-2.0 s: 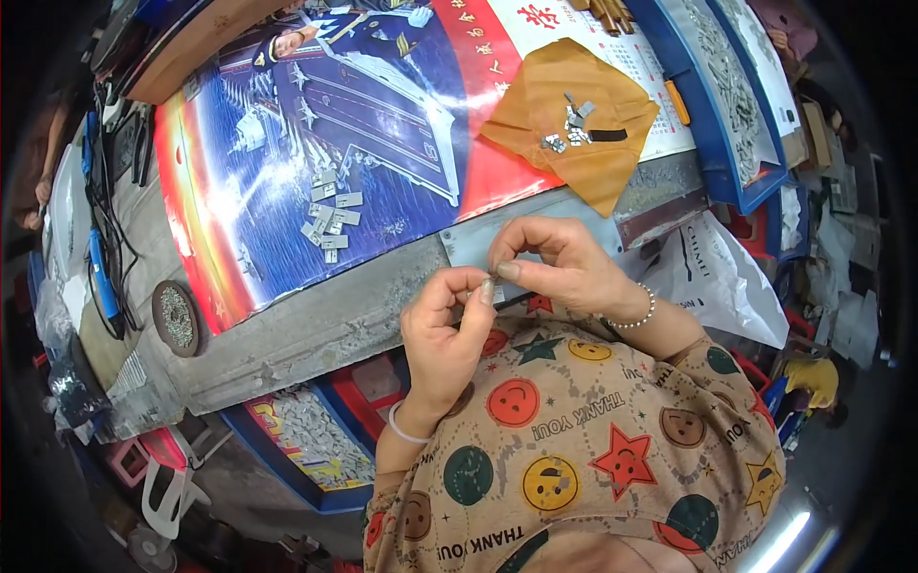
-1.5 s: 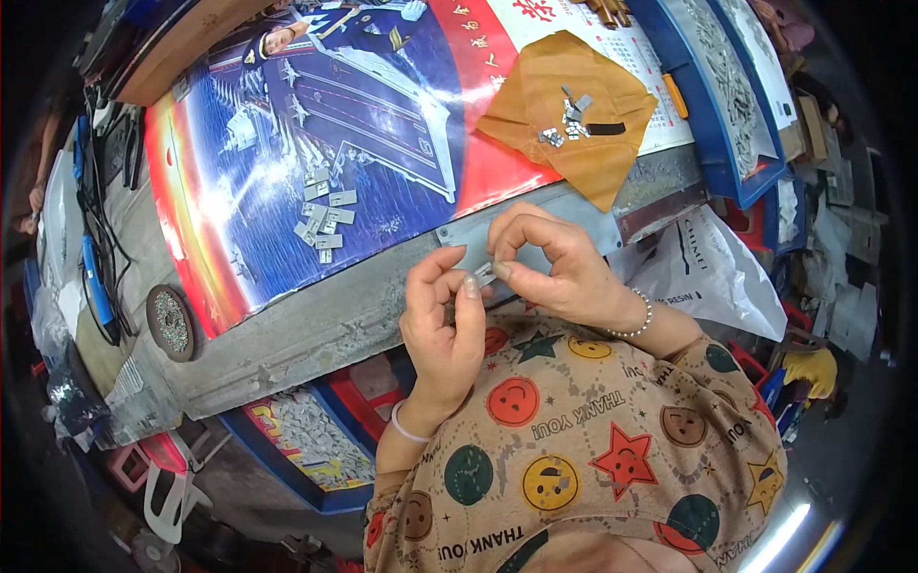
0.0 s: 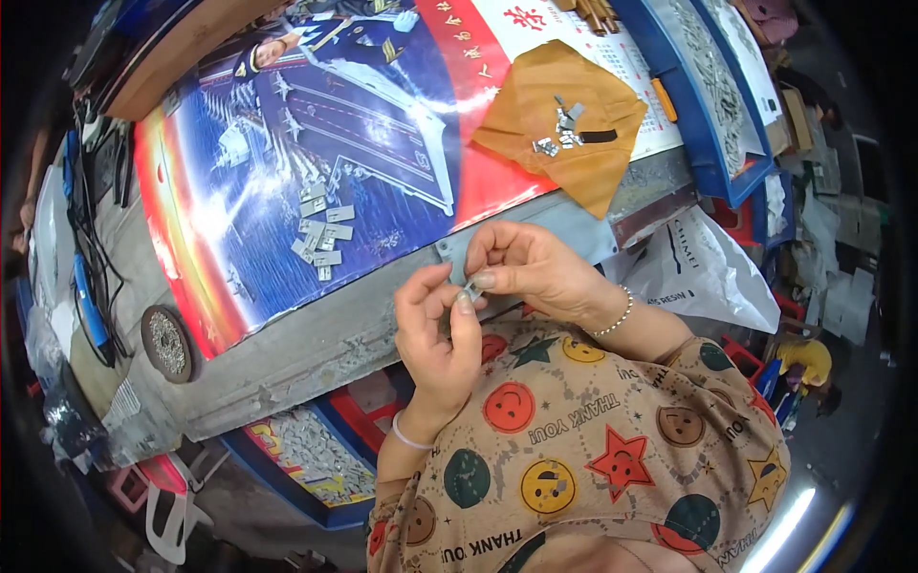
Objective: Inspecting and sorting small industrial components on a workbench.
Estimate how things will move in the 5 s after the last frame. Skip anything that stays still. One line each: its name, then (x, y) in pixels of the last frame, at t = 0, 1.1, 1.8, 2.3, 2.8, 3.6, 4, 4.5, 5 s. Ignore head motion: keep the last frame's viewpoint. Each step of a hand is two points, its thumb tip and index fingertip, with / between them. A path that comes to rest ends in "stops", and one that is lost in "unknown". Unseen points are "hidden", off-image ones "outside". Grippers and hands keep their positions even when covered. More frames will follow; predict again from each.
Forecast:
small grey rectangular plastic housing: (472, 291) (489, 311) (440, 301) (279, 200) (203, 133) (197, 130) (233, 165) (216, 185) (214, 173)
left hand: (461, 300)/(438, 267) (472, 318)/(457, 279) (432, 311)/(429, 289) (273, 214)/(264, 196) (198, 142)/(193, 134) (199, 138)/(189, 133) (232, 171)/(220, 174) (220, 180)/(212, 187) (205, 179)/(200, 183)
right hand: (482, 279)/(474, 266) (506, 320)/(495, 297) (467, 312)/(452, 289) (490, 240)/(483, 210) (522, 250)/(524, 231) (518, 251)/(518, 235) (224, 116)/(213, 112) (183, 123)/(181, 120) (201, 127)/(199, 126)

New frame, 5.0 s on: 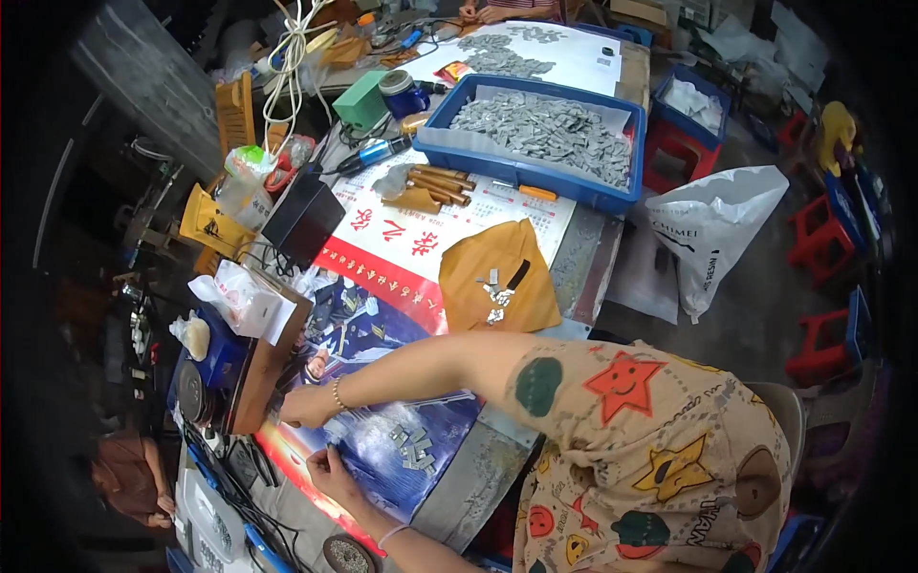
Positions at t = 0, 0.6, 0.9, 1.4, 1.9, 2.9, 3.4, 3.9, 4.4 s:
small grey rectangular plastic housing: (331, 446) (497, 425) (517, 414) (521, 423) (516, 419) (494, 419) stops
left hand: (328, 451)/(325, 455) (484, 428)/(486, 416) (506, 414)/(509, 402) (512, 422)/(515, 416) (507, 421)/(508, 417) (494, 429)/(484, 421) (504, 430)/(494, 417) (508, 431)/(491, 419) (510, 430)/(486, 426)
right hand: (305, 423)/(303, 423) (498, 403)/(489, 404) (521, 397)/(513, 397) (531, 406)/(519, 407) (515, 405)/(510, 404) (509, 412)/(513, 405) (510, 409)/(513, 403) (516, 413)/(514, 406) (507, 416)/(509, 410)

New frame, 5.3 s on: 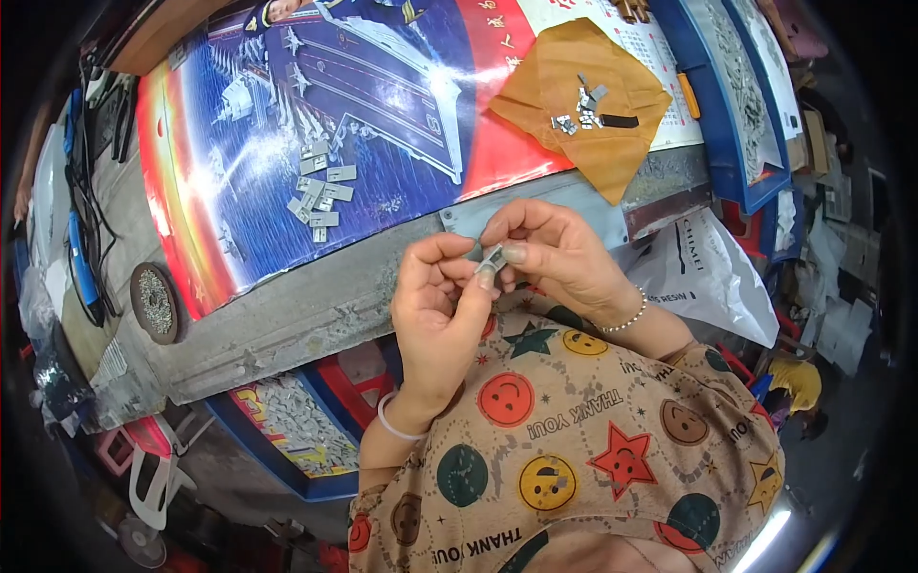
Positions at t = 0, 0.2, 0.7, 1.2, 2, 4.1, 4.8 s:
small grey rectangular plastic housing: (492, 262) (494, 266) (498, 268) (494, 274) (486, 277) (229, 123) (186, 78)
left hand: (484, 272)/(462, 240) (490, 278)/(469, 244) (494, 284)/(474, 245) (491, 287)/(474, 248) (486, 288)/(467, 248) (230, 134)/(224, 120) (186, 83)/(183, 77)
right hand: (508, 253)/(489, 237) (509, 257)/(495, 239) (513, 256)/(497, 246) (505, 260)/(491, 253) (499, 266)/(485, 258) (516, 241)/(510, 219) (534, 237)/(535, 221)

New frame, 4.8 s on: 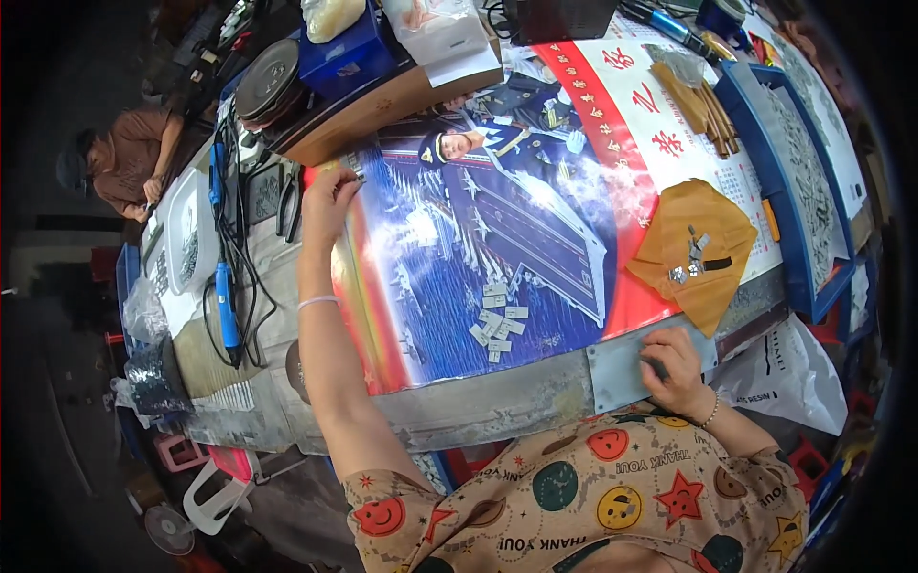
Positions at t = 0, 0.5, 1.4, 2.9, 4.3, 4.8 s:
tiny metal insert: hidden hidden hidden hidden (685, 211) (693, 288)
left hand: (358, 184)/(354, 177) (352, 181)/(349, 174) (510, 312)/(505, 303) (619, 377)/(622, 364) (619, 384)/(626, 366) (627, 384)/(635, 370)

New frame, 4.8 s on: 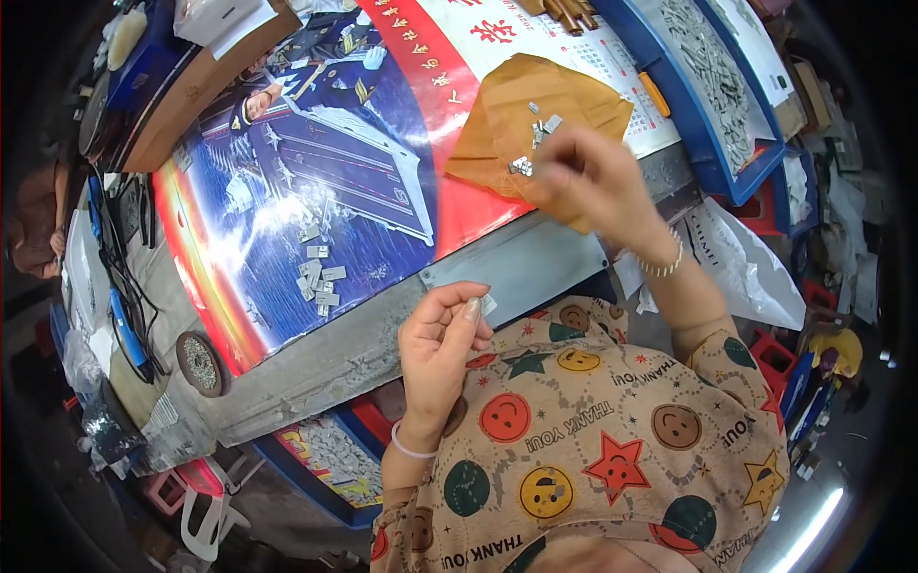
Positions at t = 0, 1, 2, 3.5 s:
small grey rectangular plastic housing: (486, 304) (498, 334) (485, 308) (475, 327)
tiny metal insert: (534, 175) (506, 315) (489, 308) (478, 324)
left hand: (473, 306)/(482, 287) (490, 323)/(491, 319) (473, 319)/(459, 291) (468, 335)/(445, 302)
right hand: (544, 175)/(545, 168) (522, 309)/(513, 294) (500, 306)/(507, 306) (478, 310)/(472, 316)

